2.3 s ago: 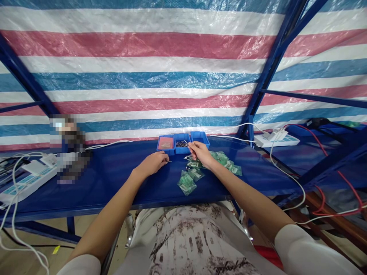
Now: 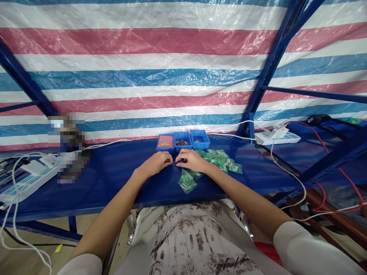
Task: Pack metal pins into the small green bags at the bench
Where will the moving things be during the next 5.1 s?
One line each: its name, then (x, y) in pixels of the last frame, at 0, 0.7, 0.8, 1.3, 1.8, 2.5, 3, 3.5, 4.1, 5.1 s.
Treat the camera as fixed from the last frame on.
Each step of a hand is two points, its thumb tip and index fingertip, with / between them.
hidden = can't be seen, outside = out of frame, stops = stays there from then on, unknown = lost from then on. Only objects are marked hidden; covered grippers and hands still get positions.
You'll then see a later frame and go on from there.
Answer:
thin metal pin: (175, 163) (176, 163) (176, 163) (177, 163) (177, 162) (180, 151) (181, 150) (181, 149) (181, 149) (183, 143)
right hand: (177, 164)/(176, 163) (177, 162)/(177, 165) (177, 163)/(177, 165) (177, 163)/(178, 165) (180, 161)/(182, 163) (185, 152)/(186, 152) (186, 152)/(189, 152) (185, 151)/(189, 152) (186, 151)/(188, 152) (188, 144)/(184, 148)

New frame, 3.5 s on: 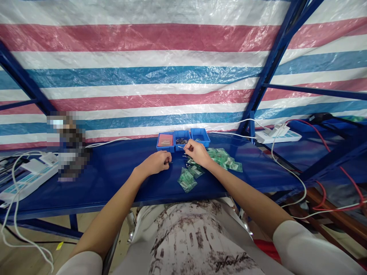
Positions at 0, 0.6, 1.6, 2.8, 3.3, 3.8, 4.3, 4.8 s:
thin metal pin: (181, 147) (181, 147) (183, 142) (181, 146) (183, 147) (182, 146) (184, 141) (185, 141)
left hand: (166, 164)/(169, 163) (166, 162)/(169, 162) (170, 156)/(172, 158) (171, 160)/(168, 161) (170, 160)/(168, 161) (169, 158)/(169, 161) (170, 161)/(167, 160) (171, 161)/(168, 161)

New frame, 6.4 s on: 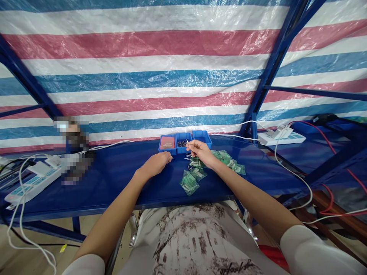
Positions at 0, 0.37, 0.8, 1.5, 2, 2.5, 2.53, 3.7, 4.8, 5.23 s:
thin metal pin: (188, 142) (186, 148) (185, 148) (189, 141) (183, 152) (184, 148) (184, 148) (189, 141) (184, 150) (186, 146)
right hand: (188, 145)/(187, 147) (185, 150)/(188, 150) (184, 150)/(188, 150) (189, 143)/(189, 145) (185, 152)/(187, 154) (184, 150)/(188, 150) (184, 149)/(189, 150) (189, 143)/(189, 146) (185, 151)/(188, 151) (185, 149)/(189, 149)

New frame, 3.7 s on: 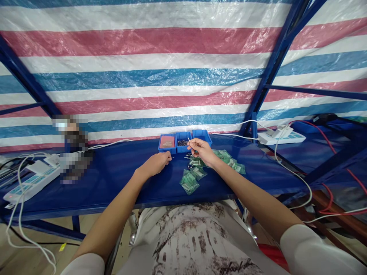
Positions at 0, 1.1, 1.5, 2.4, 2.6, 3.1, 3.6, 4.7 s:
thin metal pin: (189, 141) (184, 149) (186, 145) (191, 140) (192, 140) (178, 158) (179, 153) (191, 140)
left hand: (169, 159)/(169, 162) (172, 159)/(169, 161) (172, 162)/(169, 162) stops
right hand: (189, 143)/(188, 145) (185, 150)/(188, 150) (185, 148)/(188, 148) (191, 140)/(193, 146) (192, 139)/(193, 145) (179, 158)/(180, 160) (183, 153)/(185, 156) (193, 138)/(194, 145)

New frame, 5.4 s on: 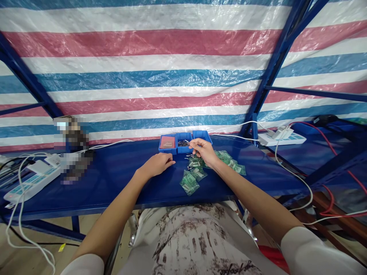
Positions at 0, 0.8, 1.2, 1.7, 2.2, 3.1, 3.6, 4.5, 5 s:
small green plastic bag: (190, 183) (190, 183) (190, 183) (190, 183) (190, 184) (178, 166) (173, 164) stops
left hand: (175, 162)/(170, 164) (175, 162)/(169, 165) (174, 163)/(168, 166) (175, 163)/(169, 165) (191, 181)/(183, 170) (175, 161)/(171, 163) (169, 158)/(167, 161) (178, 167)/(175, 160) (177, 168)/(175, 160)

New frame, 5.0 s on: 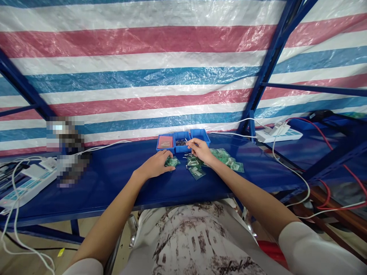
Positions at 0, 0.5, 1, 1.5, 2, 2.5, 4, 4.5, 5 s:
left hand: (175, 167)/(173, 160) (173, 162)/(175, 157) (175, 161)/(174, 158) (175, 157)/(177, 155) (175, 158)/(177, 158) (175, 160)/(175, 159) (173, 158)/(175, 156) stops

